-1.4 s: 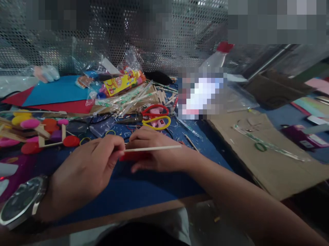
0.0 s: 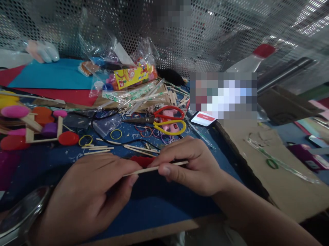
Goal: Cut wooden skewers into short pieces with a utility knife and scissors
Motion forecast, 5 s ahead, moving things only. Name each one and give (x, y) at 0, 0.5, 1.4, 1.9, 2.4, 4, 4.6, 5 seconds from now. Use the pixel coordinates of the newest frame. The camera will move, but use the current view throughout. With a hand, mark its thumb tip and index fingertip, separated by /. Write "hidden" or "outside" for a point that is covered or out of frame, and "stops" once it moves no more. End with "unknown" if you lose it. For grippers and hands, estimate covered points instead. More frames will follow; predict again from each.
thin wooden skewer: (152, 169) (147, 175) (147, 176) (146, 176) (147, 182) (151, 195) (150, 177) (137, 135)
left hand: (134, 175)/(141, 177) (136, 178)/(142, 181) (136, 181)/(143, 181) (139, 180)/(142, 185) (146, 184)/(139, 196) (144, 197)/(144, 210) (146, 182)/(145, 187) (110, 150)/(118, 161)
right hand: (155, 172)/(149, 173) (151, 179)/(146, 178) (150, 183)/(153, 185) (148, 181)/(153, 185) (147, 185)/(155, 190) (154, 203)/(165, 210) (155, 182)/(154, 181) (144, 177)/(137, 157)

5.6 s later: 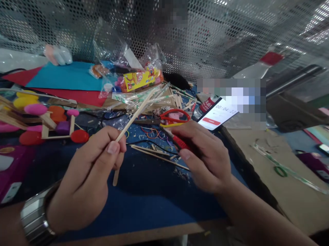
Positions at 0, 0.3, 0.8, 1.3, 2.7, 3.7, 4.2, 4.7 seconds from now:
thin wooden skewer: (131, 121) (144, 130) (151, 132) (154, 132) (154, 131) (150, 133) (150, 129) (130, 113)
red utility knife: (180, 143) (161, 159) (165, 161) (165, 159) (164, 160) (166, 160) (162, 158) (156, 155)
left hand: (119, 139)/(122, 154) (129, 151)/(132, 162) (129, 157)/(133, 164) (132, 154)/(134, 167) (131, 156)/(132, 174) (131, 159)/(133, 173) (133, 156)/(132, 172) (117, 136)/(123, 151)
right hand: (178, 151)/(164, 135) (167, 171)/(154, 147) (169, 171)/(158, 146) (168, 168)/(158, 143) (168, 171)/(154, 146) (171, 171)/(156, 146) (167, 170)/(154, 145) (161, 161)/(150, 148)

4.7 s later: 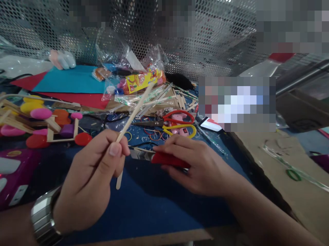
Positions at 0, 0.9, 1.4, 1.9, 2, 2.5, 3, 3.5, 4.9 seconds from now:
thin wooden skewer: (133, 116) (158, 185) (158, 188) (163, 194) (163, 196) (164, 200) (165, 201) (162, 186) (151, 193)
red utility knife: (159, 158) (160, 165) (160, 165) (160, 165) (160, 165) (160, 165) (160, 165) (160, 165) (183, 198)
left hand: (120, 140)/(126, 155) (150, 183)/(144, 203) (155, 186)/(149, 207) (155, 194)/(156, 215) (155, 197)/(156, 218) (157, 200)/(157, 223) (156, 200)/(156, 226) (159, 190)/(147, 206) (135, 209)/(143, 202)
right hand: (165, 165)/(154, 151) (162, 183)/(159, 191) (160, 190)/(165, 202) (167, 200)/(164, 213) (168, 201)/(166, 215) (169, 206)/(171, 223) (171, 208)/(172, 228) (164, 191)/(168, 199) (191, 206)/(175, 176)

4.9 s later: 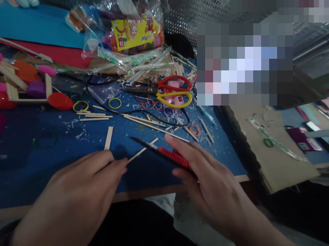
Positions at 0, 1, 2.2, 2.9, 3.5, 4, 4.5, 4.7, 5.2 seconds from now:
thin wooden skewer: (136, 155) (142, 153) (143, 153) (144, 153) (146, 156) (146, 155) stops
red utility knife: (169, 154) (148, 164) (143, 161) (146, 165) (147, 167) (143, 162) (147, 167) (148, 167) (144, 160)
left hand: (119, 169)/(129, 164) (128, 170)/(135, 167) (127, 186)/(135, 158) (127, 189)/(135, 159) (127, 191)/(137, 159) stops
right hand: (175, 162)/(162, 136) (175, 190)/(153, 158) (167, 198)/(147, 160) (172, 201)/(150, 164) (173, 204)/(152, 166) (168, 194)/(147, 158) (172, 202)/(152, 165) (173, 204)/(153, 166) (168, 198)/(148, 159)

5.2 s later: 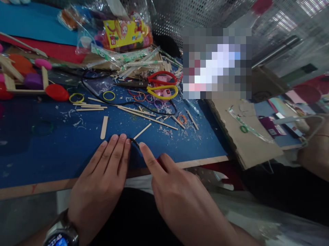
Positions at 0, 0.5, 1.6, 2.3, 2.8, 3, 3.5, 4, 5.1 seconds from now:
thin wooden skewer: (138, 135) (136, 135) (129, 120) (130, 115) (129, 125) (131, 127) (132, 128) (132, 130) (128, 111)
red utility knife: (137, 146) (133, 143) (145, 100) stops
left hand: (121, 167)/(132, 141) (118, 167)/(134, 139) (122, 123)/(117, 125) (126, 114)/(127, 120) (128, 124)/(120, 139) (127, 124)/(121, 141) (127, 128)/(122, 143) (127, 128)/(122, 148) (125, 114)/(127, 112)
right hand: (158, 176)/(140, 143) (153, 166)/(136, 139) (138, 114)/(132, 111) (137, 116)/(135, 124) (131, 123)/(135, 133) (133, 126)/(133, 135) (135, 126)/(135, 138) (136, 130)/(134, 142) (138, 107)/(149, 119)

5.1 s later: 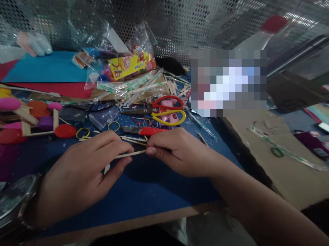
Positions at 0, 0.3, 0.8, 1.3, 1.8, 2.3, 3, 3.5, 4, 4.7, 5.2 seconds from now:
thin wooden skewer: (134, 154) (136, 153) (128, 179) (134, 172) (137, 170) (136, 170) (137, 170) (136, 171) (136, 170) (135, 171) (135, 175)
red utility knife: (149, 131) (149, 131) (150, 130) (146, 183) (146, 185) (145, 185) (149, 188) (149, 190) (137, 182) (135, 177) (137, 178)
left hand: (130, 159)/(132, 154) (126, 158)/(127, 158) (116, 188)/(113, 191) (122, 188)/(121, 195) (130, 205)/(127, 177) (119, 215)/(127, 178) (119, 213)/(129, 177) (120, 213)/(129, 178) (123, 213)/(128, 179) (120, 213)/(131, 179) (124, 216)/(130, 180)
right hand: (145, 151)/(157, 160) (149, 143)/(151, 150) (156, 134)/(145, 125) (176, 208)/(146, 176) (169, 207)/(146, 178) (168, 209)/(143, 175) (162, 207)/(141, 173) (161, 205)/(139, 171) (154, 206)/(133, 171) (155, 202)/(133, 173) (157, 208)/(136, 177)

